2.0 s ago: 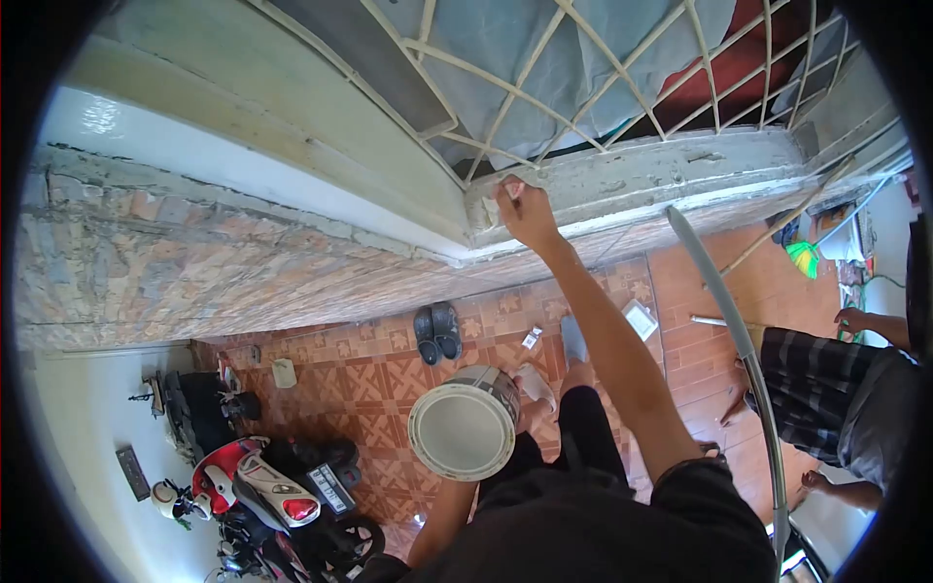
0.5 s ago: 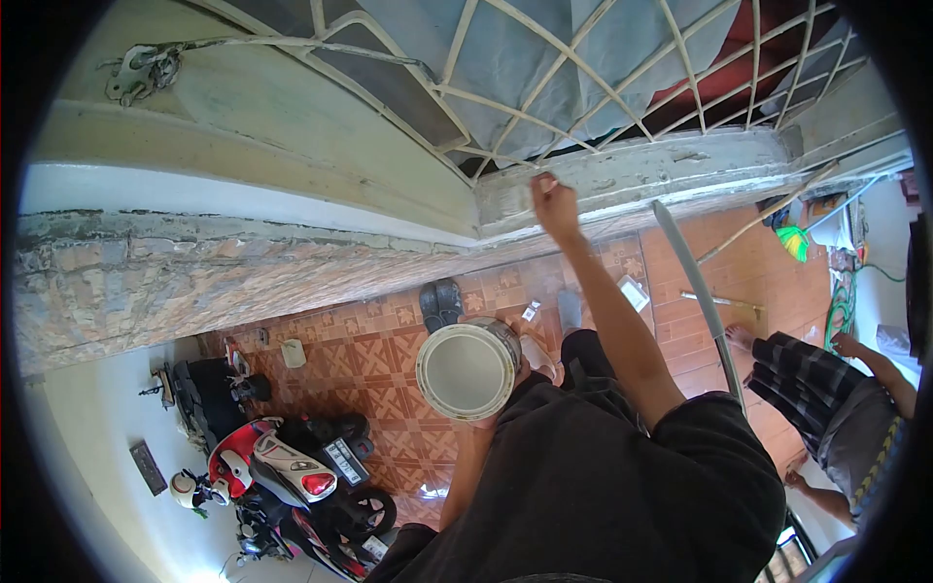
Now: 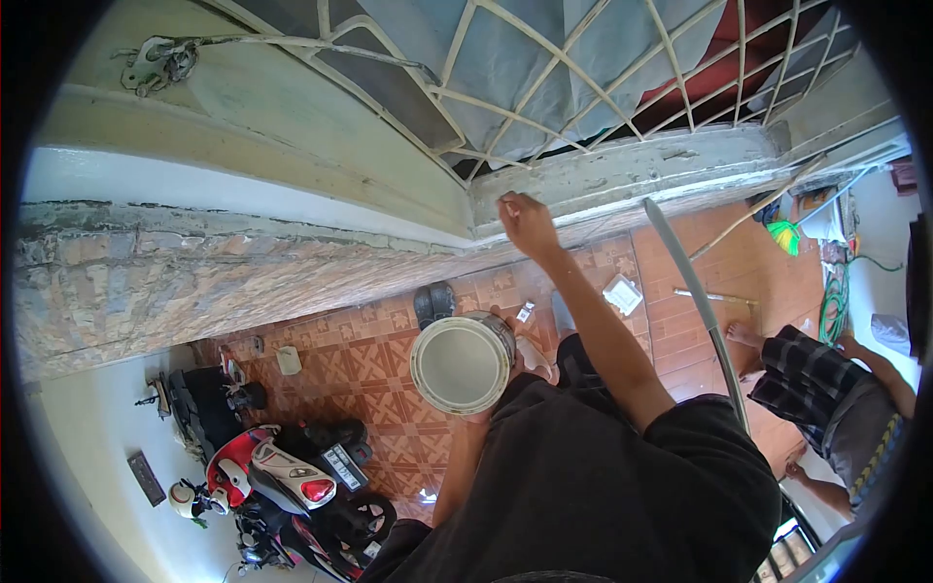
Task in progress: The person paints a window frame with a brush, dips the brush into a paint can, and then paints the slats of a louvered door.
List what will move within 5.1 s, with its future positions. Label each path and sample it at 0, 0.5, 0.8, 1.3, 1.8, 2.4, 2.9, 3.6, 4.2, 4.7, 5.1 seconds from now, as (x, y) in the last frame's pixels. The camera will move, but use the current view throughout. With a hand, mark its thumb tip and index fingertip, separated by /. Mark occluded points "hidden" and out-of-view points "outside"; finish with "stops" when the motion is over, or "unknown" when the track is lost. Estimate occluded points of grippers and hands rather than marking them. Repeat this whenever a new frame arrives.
open paint can with green label: (462, 363) (459, 369) (453, 368) (449, 366) (448, 360) (457, 352) (456, 358) (457, 357) (457, 356) (451, 353) (446, 350)
paintbrush with red-tipped handle: (504, 207) (603, 176) (504, 208) (604, 190) (605, 190) (552, 189) (577, 184) (642, 186) (588, 182) (595, 182) (602, 175)
left hand: (445, 341)/(468, 315) (436, 349)/(464, 323) (435, 350)/(465, 326) (432, 347)/(462, 322) (429, 345)/(457, 317) (425, 337)/(465, 313) (430, 342)/(462, 315) (422, 343)/(460, 315) (430, 344)/(464, 317) (435, 346)/(461, 320) (412, 338)/(459, 310)
right hand: (507, 201)/(508, 201) (604, 173)/(598, 176) (511, 196)/(508, 199) (636, 188)/(622, 190) (629, 180)/(619, 188) (557, 178)/(554, 185) (573, 176)/(574, 182) (678, 185)/(665, 185) (580, 181)/(588, 189) (612, 167)/(603, 177) (609, 164)/(606, 173)

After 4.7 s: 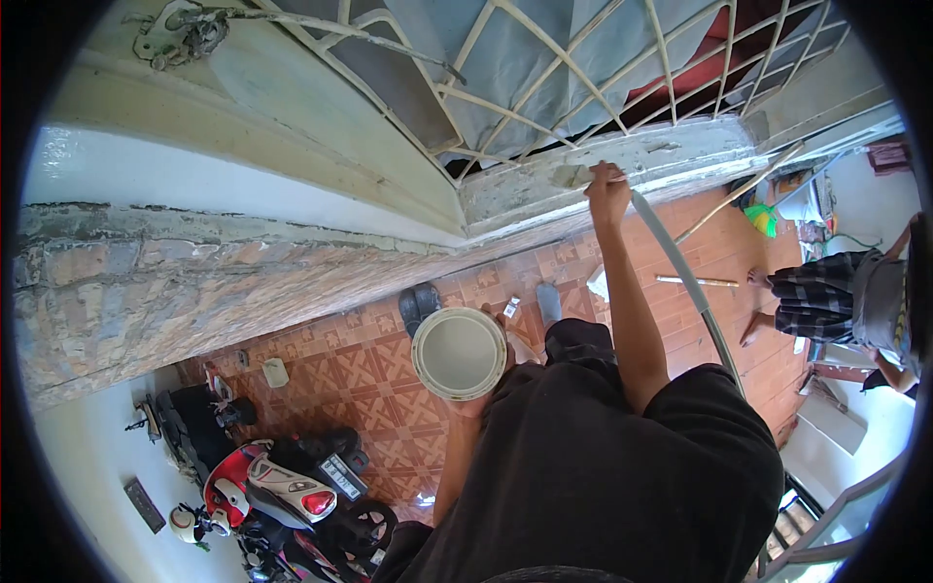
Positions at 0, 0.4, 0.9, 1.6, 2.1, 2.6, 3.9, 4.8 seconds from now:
open paint can with green label: (459, 353) (456, 349) (461, 352) (458, 349) (449, 368) (424, 391) (402, 399) (329, 465)
paintbrush with red-tipped handle: (586, 176) (593, 169) (600, 168) (611, 200) (592, 236) (581, 290) (410, 370) (285, 503)
left hand: (443, 346)/(466, 318) (420, 340)/(466, 308) (441, 341)/(471, 312) (433, 342)/(464, 315) (422, 366)/(452, 340) (407, 396)/(434, 367) (371, 409)/(382, 384) (308, 473)/(311, 443)
right hand: (602, 161)/(594, 172) (600, 159)/(596, 167) (600, 159)/(602, 169) (639, 201)/(631, 216) (614, 225)/(606, 230) (601, 285)/(592, 290) (435, 368)/(434, 356) (276, 509)/(288, 496)

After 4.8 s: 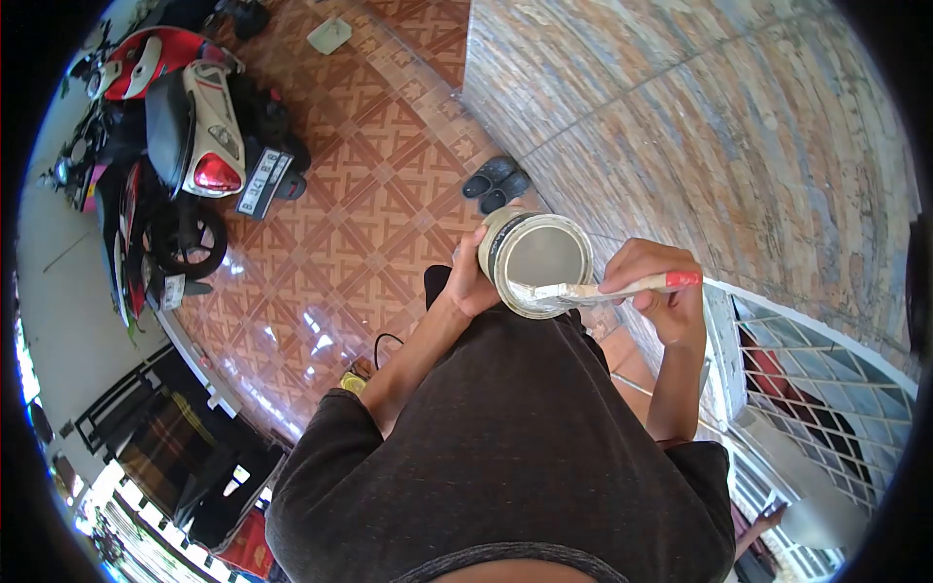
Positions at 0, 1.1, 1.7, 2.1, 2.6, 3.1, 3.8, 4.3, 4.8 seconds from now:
open paint can with green label: (535, 261) (337, 82) outside outside outside outside hidden hidden hidden
paintbrush with red-tipped handle: (601, 291) outside outside outside hidden hidden hidden hidden hidden
left hand: (483, 222)/(522, 204) (289, 86)/(339, 65) outside outside outside outside unknown
right hand: (633, 305)/(609, 287) outside outside outside unknown

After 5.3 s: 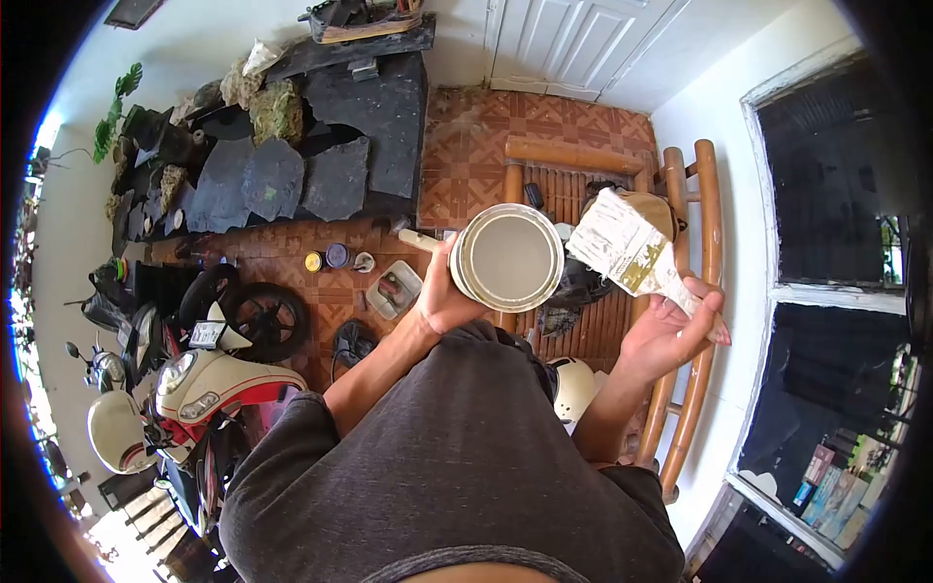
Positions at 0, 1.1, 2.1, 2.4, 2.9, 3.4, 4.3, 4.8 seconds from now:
open paint can with green label: (506, 258) (503, 127) (383, 287) (336, 322) (307, 342) (358, 337) stops
paintbrush with red-tipped handle: (644, 264) (529, 64) (424, 166) (362, 206) (335, 260) (349, 257) (359, 262) (359, 262)
left hand: (453, 230)/(501, 228) (451, 109)/(484, 102) (335, 311)/(358, 276) (295, 341)/(312, 305) (280, 353)/(295, 328) (339, 347)/(348, 328) (345, 344)/(358, 329) (347, 344)/(359, 329)
right hand: (715, 296)/(689, 284) (544, 64)/(550, 62) (473, 131)/(453, 146) (380, 190)/(373, 192) (336, 256)/(338, 253) (348, 255)/(349, 254) (356, 264)/(359, 258) (357, 263)/(360, 257)

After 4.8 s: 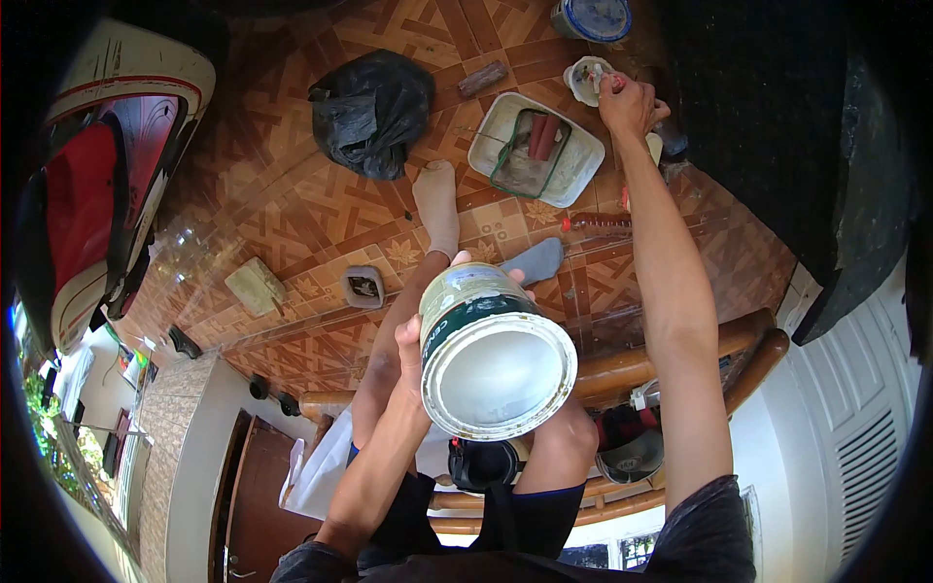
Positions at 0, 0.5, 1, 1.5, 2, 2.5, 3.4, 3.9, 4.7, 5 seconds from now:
open paint can with green label: (493, 350) (492, 356) (493, 354) (502, 354) (504, 343) (506, 343) (504, 338) (504, 329) (510, 323) (511, 323)
paintbrush with red-tipped handle: (605, 80) (614, 89) (615, 82) (643, 104) (599, 186) (586, 177) (562, 183) (572, 177) (579, 169) (584, 167)
left hand: (412, 320)/(471, 259) (410, 324)/(469, 259) (418, 319)/(472, 258) (432, 318)/(489, 263) (446, 312)/(488, 260) (452, 317)/(491, 262) (450, 307)/(489, 252) (445, 297)/(486, 242) (451, 294)/(490, 239) (455, 291)/(491, 238)
right hand: (604, 79)/(613, 78) (623, 88)/(622, 85) (636, 81)/(632, 83) (678, 127)/(661, 114) (618, 199)/(613, 192) (592, 180)/(592, 175) (559, 188)/(568, 178) (569, 183)/(573, 176) (583, 173)/(586, 171) (585, 169)/(588, 168)

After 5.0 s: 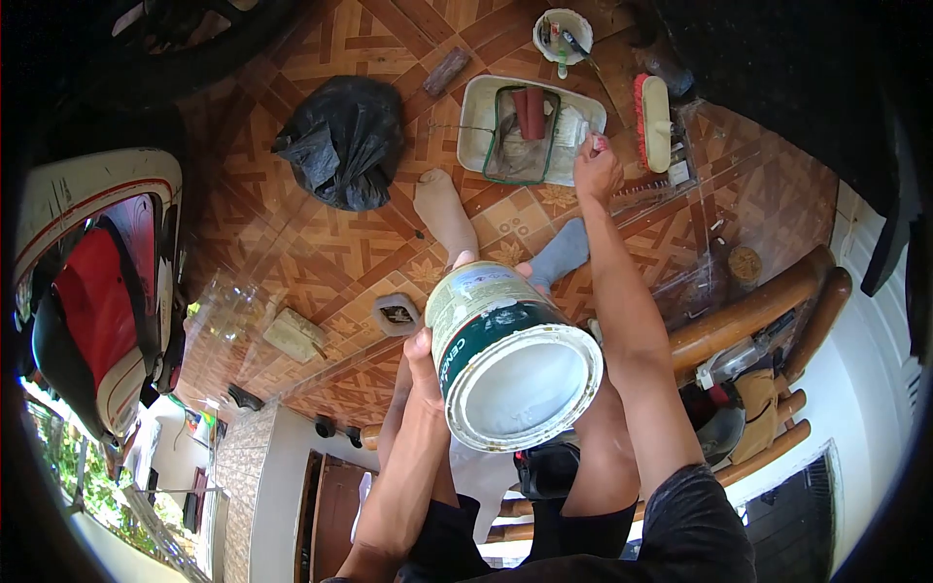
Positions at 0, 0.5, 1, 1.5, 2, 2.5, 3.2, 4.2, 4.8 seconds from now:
open paint can with green label: (510, 354) (513, 361) (509, 338) (529, 347) (529, 343) (523, 337) (517, 342) (524, 356) (499, 358)
paintbrush with red-tipped handle: (585, 134) (575, 145) (568, 133) (604, 145) (589, 132) (597, 131) (555, 139) (578, 167) (650, 232)
left hand: (425, 335)/(473, 253) (429, 340)/(480, 257) (416, 316)/(469, 239) (445, 323)/(495, 245) (442, 319)/(493, 238) (434, 311)/(488, 235) (431, 314)/(479, 245) (439, 335)/(497, 253) (410, 340)/(474, 269)
right hand: (586, 136)/(590, 134) (569, 157)/(574, 139) (570, 148)/(573, 136) (614, 142)/(607, 141) (596, 134)/(595, 137) (599, 134)/(602, 131) (552, 160)/(563, 145) (623, 191)/(598, 183) (688, 272)/(666, 278)

